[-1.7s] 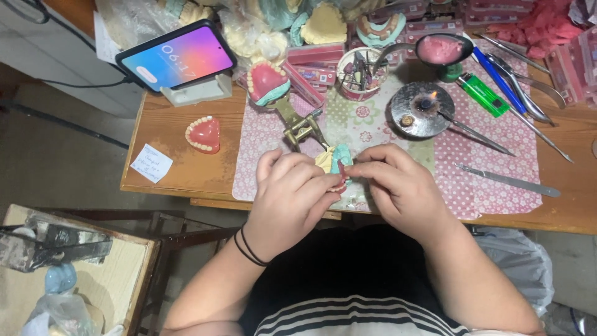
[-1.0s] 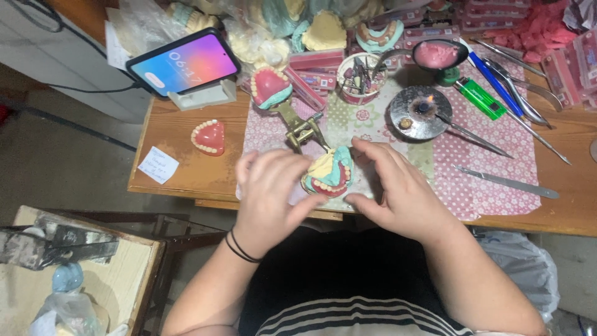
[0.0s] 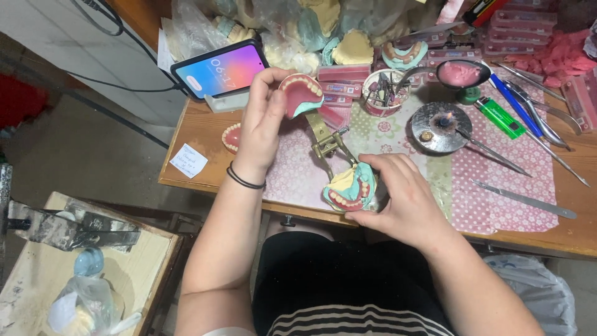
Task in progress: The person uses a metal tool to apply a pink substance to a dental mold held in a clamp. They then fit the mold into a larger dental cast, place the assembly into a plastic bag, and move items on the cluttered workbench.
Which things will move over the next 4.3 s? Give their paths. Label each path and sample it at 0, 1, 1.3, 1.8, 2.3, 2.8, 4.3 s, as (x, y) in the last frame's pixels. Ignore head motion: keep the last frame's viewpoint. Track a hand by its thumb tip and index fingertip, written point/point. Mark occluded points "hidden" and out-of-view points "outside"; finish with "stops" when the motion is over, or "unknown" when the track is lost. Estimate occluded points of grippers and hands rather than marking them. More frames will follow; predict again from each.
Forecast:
dental casts with dentures on brass articulator: (336, 159) (363, 188) (365, 190) (370, 182) (364, 183) (217, 187) (324, 164)
flat steel scalpel: (529, 201) (529, 201) (529, 201) (529, 201) (529, 201) (529, 201) (509, 196)
left hand: (278, 90)/(287, 73) (356, 196)/(374, 150) (360, 199)/(378, 155) (379, 224)/(376, 150) (383, 215)/(364, 152) (256, 218)/(170, 172) (339, 197)/(341, 164)
right hand: (353, 216)/(363, 157) (363, 232)/(379, 165) (364, 232)/(379, 165) (367, 226)/(389, 161) (370, 232)/(389, 156) (322, 219)/(356, 157) (542, 221)/(532, 204)

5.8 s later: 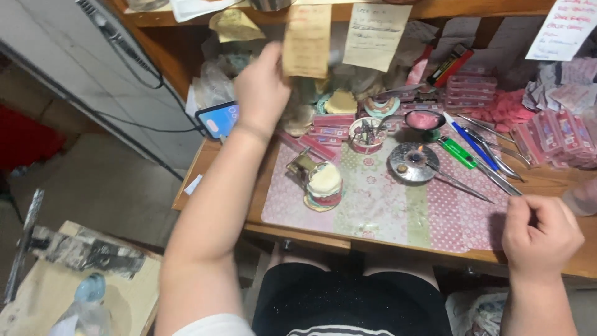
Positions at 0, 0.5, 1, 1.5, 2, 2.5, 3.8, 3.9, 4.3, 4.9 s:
dental casts with dentures on brass articulator: (319, 183) (319, 183) (319, 183) (319, 183) (319, 183) (319, 183) (334, 178) (342, 181) (357, 252) (321, 194)
translucent plastic bag: hidden (207, 278) (170, 305) outside (194, 298) (209, 278) (250, 212) (255, 214) (276, 211) (321, 203)
flat steel scalpel: (500, 180) hidden hidden hidden hidden hidden hidden hidden (509, 232) (509, 232)
left hand: (286, 71)/(286, 70) (164, 308)/(186, 281) (122, 325)/(129, 316) outside outside (202, 324)/(193, 316) (195, 223)/(201, 201) (201, 223)/(208, 203) (237, 222)/(241, 210) (320, 259)/(348, 230)
right hand: (521, 195)/(518, 207) (224, 286)/(221, 255) (200, 275)/(200, 279) outside/(216, 328) (212, 329)/(224, 317) (184, 333)/(204, 289) (326, 210)/(338, 161) (329, 208)/(348, 160) (357, 300)/(369, 217) (316, 245)/(333, 186)

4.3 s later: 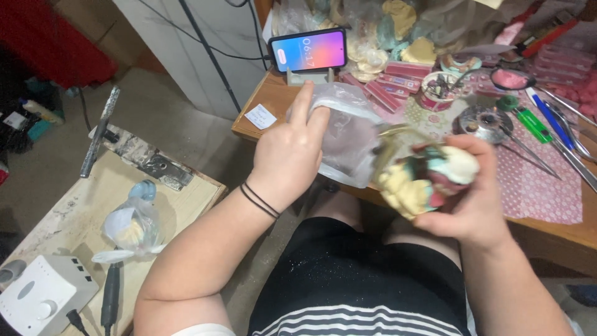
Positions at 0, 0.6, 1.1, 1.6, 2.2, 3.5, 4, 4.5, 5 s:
dental casts with dentures on brass articulator: (428, 175) (386, 129) (382, 141) (386, 139) (392, 140) (382, 128) stops
translucent plastic bag: (347, 133) (396, 129) (397, 132) (395, 133) (405, 130) (396, 145) (402, 146) (404, 130) (392, 129)
small handwritten paper note: (260, 117) (260, 117) (260, 117) (260, 117) (260, 117) (263, 129) (379, 221) hidden hidden
left hand: (305, 138)/(315, 123) (378, 187)/(419, 158) (352, 151)/(371, 135) (372, 157)/(376, 143) (377, 146)/(387, 130) (271, 152)/(264, 132) (383, 227)/(371, 217) (359, 144)/(380, 126) (352, 162)/(376, 143)
right hand: (418, 220)/(448, 145) (370, 181)/(400, 126) (352, 164)/(382, 125) (359, 163)/(393, 140) (375, 158)/(406, 135) (436, 187)/(453, 180) (377, 228)/(381, 195) (395, 153)/(387, 152) (367, 139)/(375, 145)

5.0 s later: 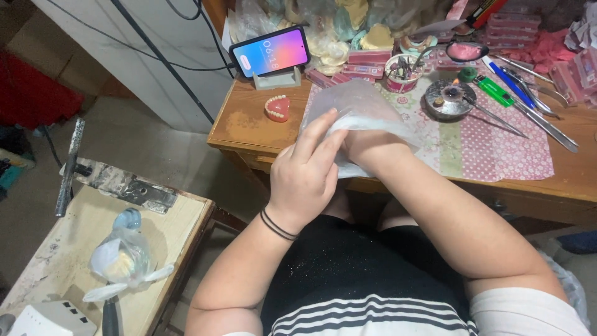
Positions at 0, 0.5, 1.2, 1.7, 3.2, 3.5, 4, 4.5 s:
dental casts with dentures on brass articulator: (348, 121) (348, 121) (348, 121) (348, 121) (348, 121) (348, 121) (348, 121) (338, 136)
translucent plastic bag: (359, 114) (357, 126) (344, 135) (337, 107) (328, 127) (320, 137) (327, 133) (338, 131)
small handwritten paper note: hidden hidden (345, 102) (345, 102) hidden hidden hidden (345, 121)
left hand: (326, 153)/(346, 130) (337, 195)/(339, 161) (302, 150)/(296, 159) (288, 133)/(312, 120) (298, 126)/(285, 127) (293, 128)/(288, 133) (335, 171)/(324, 171) (327, 115)/(314, 94)
right hand: (339, 129)/(347, 133) (400, 147)/(393, 149) (363, 190)/(371, 183) (312, 156)/(310, 156) (309, 137)/(302, 123) (296, 128)/(299, 125) (303, 100)/(307, 96) (349, 115)/(360, 117)

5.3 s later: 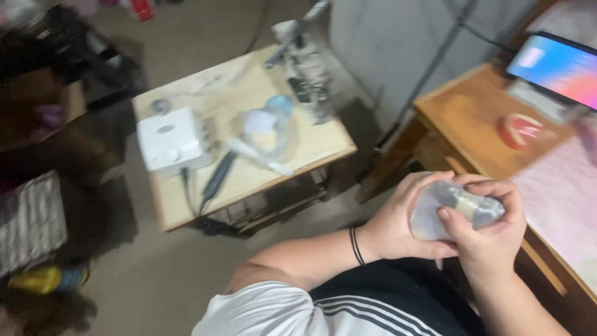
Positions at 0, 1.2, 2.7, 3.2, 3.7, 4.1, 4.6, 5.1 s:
dental casts with dentures on brass articulator: (459, 207) (221, 79) hidden hidden hidden hidden hidden hidden
translucent plastic bag: (452, 209) (219, 76) (210, 76) hidden hidden hidden hidden hidden
knotted plastic bag containing a dental cast: (262, 133) (262, 133) (258, 67) hidden hidden hidden hidden hidden
left hand: (451, 254)/(446, 176) (218, 64)/(202, 71) (268, 93)/(245, 63) unknown
right hand: (442, 210)/(475, 195) (367, 148)/(377, 120) (406, 159)/(419, 133) (524, 207)/(541, 185) outside outside outside outside

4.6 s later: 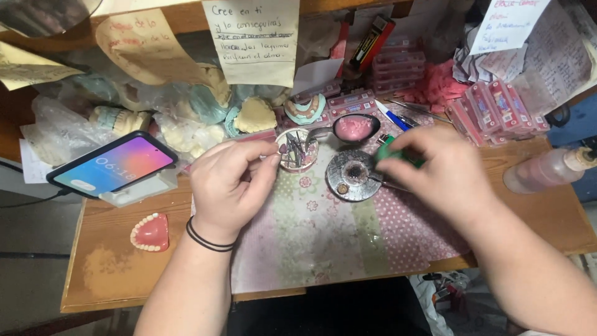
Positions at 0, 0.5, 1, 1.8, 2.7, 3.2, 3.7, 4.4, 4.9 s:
green burner cap: (392, 155) (354, 148) stops
round metal alcohol burner: (354, 175) (354, 177) (347, 154) stops
pinkish plastic bottle with nozzle: (548, 170) (548, 170) (548, 170) (548, 170) (548, 170) (547, 168) (574, 203) (533, 178) (531, 172)
bunch of crumpled paper slips: (490, 62) (490, 62) (490, 62) (490, 62) (490, 62) (490, 62) (490, 62) (511, 36) (534, 71)
left hand: (276, 152)/(279, 149) (300, 173)/(296, 121) (307, 174)/(305, 113) (201, 283)/(194, 244) (230, 267)/(225, 242) (228, 263)/(227, 245) (215, 240)/(216, 230) (572, 105)/(546, 66) outside/(592, 63)
right hand: (381, 164)/(387, 150) (350, 218)/(373, 154) (346, 181)/(371, 138) (225, 321)/(214, 270) (564, 275)/(592, 283) (528, 190)/(573, 172) (562, 221)/outside (525, 194)/(559, 171) (523, 194)/(554, 164)

